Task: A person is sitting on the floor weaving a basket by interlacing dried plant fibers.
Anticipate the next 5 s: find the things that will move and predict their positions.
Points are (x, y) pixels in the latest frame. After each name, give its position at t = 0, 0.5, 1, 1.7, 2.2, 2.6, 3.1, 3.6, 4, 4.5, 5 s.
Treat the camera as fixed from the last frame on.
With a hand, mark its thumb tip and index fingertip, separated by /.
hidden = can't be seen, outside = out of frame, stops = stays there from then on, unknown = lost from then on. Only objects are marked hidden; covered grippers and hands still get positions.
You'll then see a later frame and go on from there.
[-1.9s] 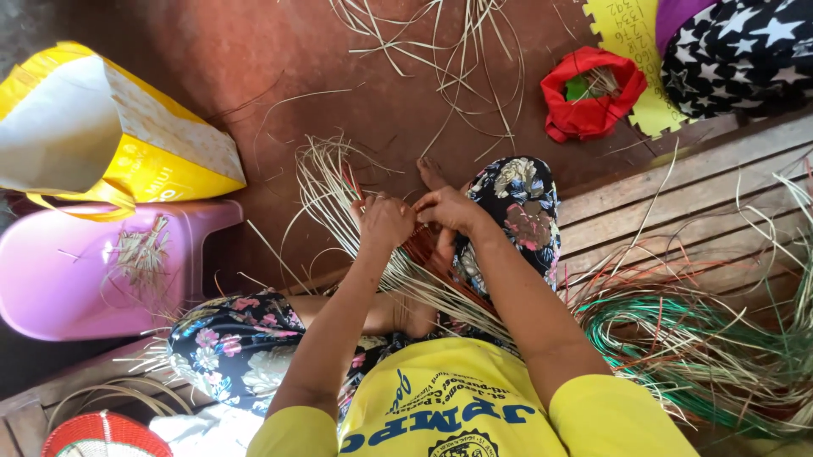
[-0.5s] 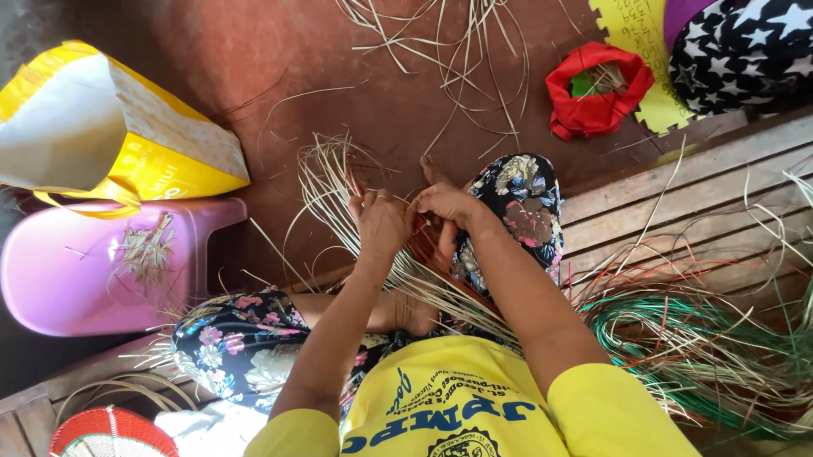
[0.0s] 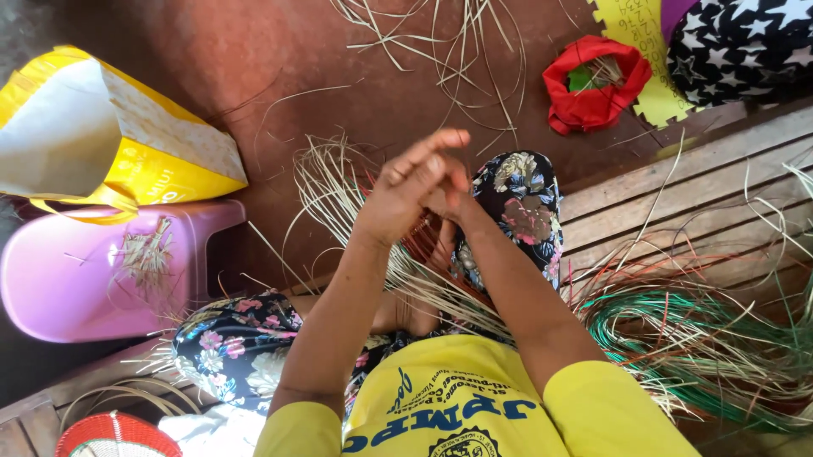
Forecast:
left hand: (444, 164)/(463, 148) (410, 186)/(391, 200) (420, 199)/(412, 207) (409, 187)/(392, 202) (422, 198)/(422, 198) (422, 185)/(413, 191) (401, 192)/(392, 191) (319, 199)/(335, 191) (322, 205)/(316, 197) (391, 239)/(390, 241) (363, 261)/(363, 255)
right hand: (410, 199)/(412, 190) (400, 210)/(407, 170) (415, 210)/(411, 161) (398, 204)/(401, 190) (408, 212)/(410, 188) (409, 198)/(417, 198) (407, 208)/(408, 200) (411, 201)/(413, 199) (414, 212)/(415, 207) (412, 209)/(413, 208) (412, 206)/(409, 190)

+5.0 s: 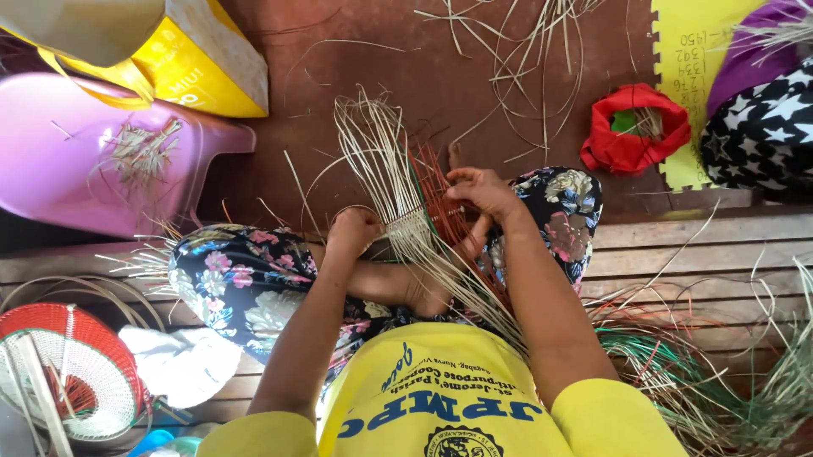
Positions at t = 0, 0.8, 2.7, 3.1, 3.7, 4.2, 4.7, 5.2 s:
partly woven cream and red fiber basket: (422, 223) (423, 221) (430, 217) (423, 217) (430, 223) (424, 203) (424, 214) (413, 211)
left hand: (379, 231)/(379, 225) (380, 229)/(383, 227) (344, 256)/(346, 256) (190, 230)/(189, 229) (190, 281)/(183, 272) (389, 207)/(387, 199) (381, 217)/(381, 206) (384, 222)/(384, 216)
right hand: (449, 192)/(449, 176) (448, 193)/(447, 186) (448, 183)/(447, 170) (450, 191)/(449, 176) (464, 194)/(462, 185) (403, 252)/(382, 232) (468, 157)/(464, 130) (420, 220)/(423, 209)

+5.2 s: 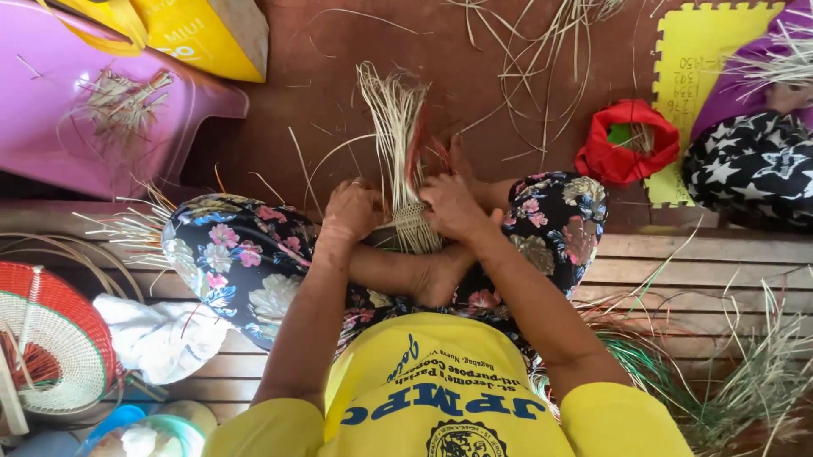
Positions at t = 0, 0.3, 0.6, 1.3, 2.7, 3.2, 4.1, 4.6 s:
partly woven cream and red fiber basket: (417, 207) (419, 201) (409, 201) (411, 199) (403, 196) stops
left hand: (386, 216)/(386, 209) (387, 217)/(385, 209) (372, 214)/(371, 207) (382, 213)/(381, 200) (375, 215)/(372, 205) (370, 209)/(366, 207) (380, 212)/(374, 208) (369, 211)/(362, 215)
right hand: (423, 217)/(428, 207) (399, 222)/(409, 214) (398, 224)/(411, 217) (395, 217)/(402, 209) (392, 199)/(407, 199) (399, 212)/(413, 207) (396, 195)/(411, 196) (404, 198)/(420, 199)

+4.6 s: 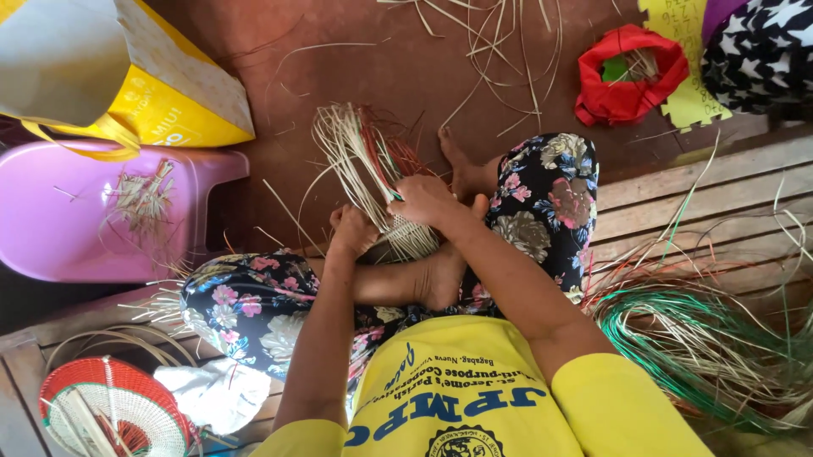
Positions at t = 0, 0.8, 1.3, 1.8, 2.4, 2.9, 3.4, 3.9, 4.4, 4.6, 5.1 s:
left hand: (370, 228)/(366, 233) (376, 221)/(374, 225) (371, 221)/(366, 229) (366, 219)/(364, 224) (370, 217)/(366, 227) (370, 217)/(364, 227) (388, 221)/(378, 221) (389, 225)/(377, 218) (373, 221)/(369, 224) (379, 217)/(374, 213) (377, 223)/(370, 226)

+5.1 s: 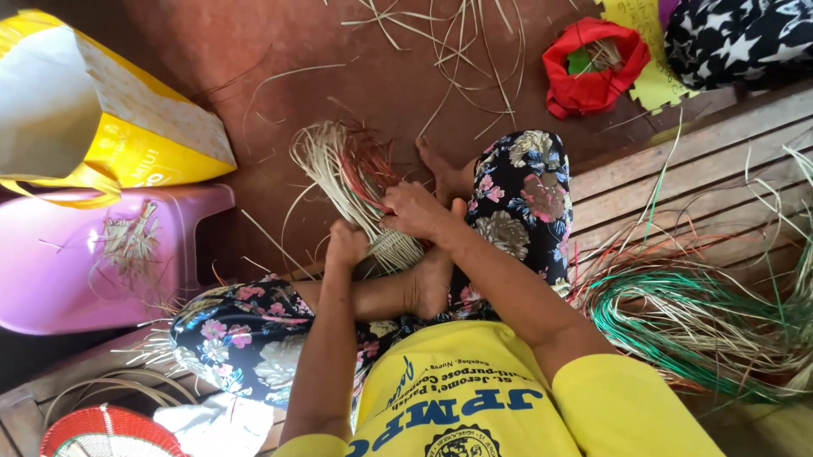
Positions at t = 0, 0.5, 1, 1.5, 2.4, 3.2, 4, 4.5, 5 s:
left hand: (363, 236)/(357, 240) (382, 226)/(372, 232) (377, 229)/(367, 235) (368, 233)/(369, 229) (365, 225)/(364, 234) (369, 219)/(363, 229) (368, 222)/(360, 228) (378, 216)/(368, 221) (381, 220)/(375, 221)
right hand: (378, 226)/(399, 216) (373, 207)/(394, 205) (386, 219)/(401, 209) (384, 219)/(399, 212) (388, 222)/(402, 211) (390, 225)/(404, 211) (386, 223)/(396, 210) (392, 218)/(402, 208) (390, 207)/(406, 200)

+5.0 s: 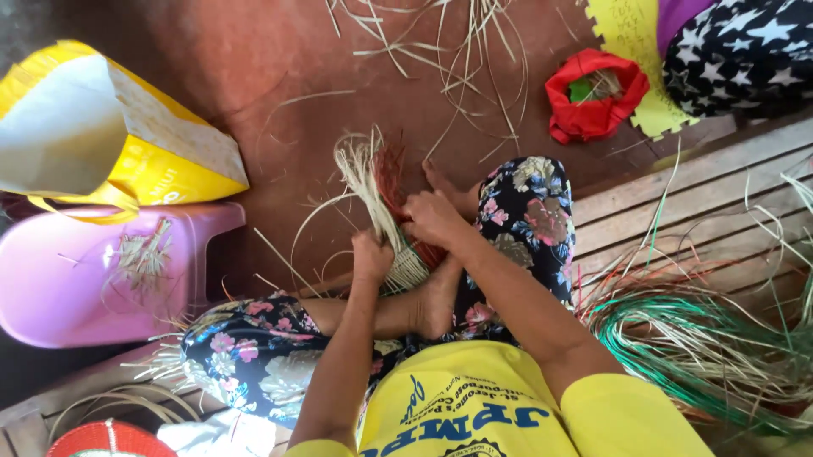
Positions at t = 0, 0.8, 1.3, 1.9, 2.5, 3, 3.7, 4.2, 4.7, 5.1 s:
partly woven cream and red fiber basket: (398, 234) (399, 232) (396, 230) (399, 236) (407, 236) stops
left hand: (388, 240)/(382, 241) (384, 242)/(387, 246) (384, 233)/(385, 229) (389, 239)/(384, 236) (395, 235)/(391, 234) (407, 238)/(402, 242) (404, 234)/(402, 234) (404, 232)/(407, 231) (413, 232)/(409, 231) (410, 226)/(404, 227)
right hand: (398, 227)/(414, 221) (400, 231)/(412, 224) (403, 240)/(414, 229) (401, 229)/(413, 222) (416, 220)/(422, 218) (414, 222)/(418, 210) (410, 222)/(418, 212) (415, 232)/(425, 220) (418, 218)/(434, 214) (418, 225)/(420, 212)

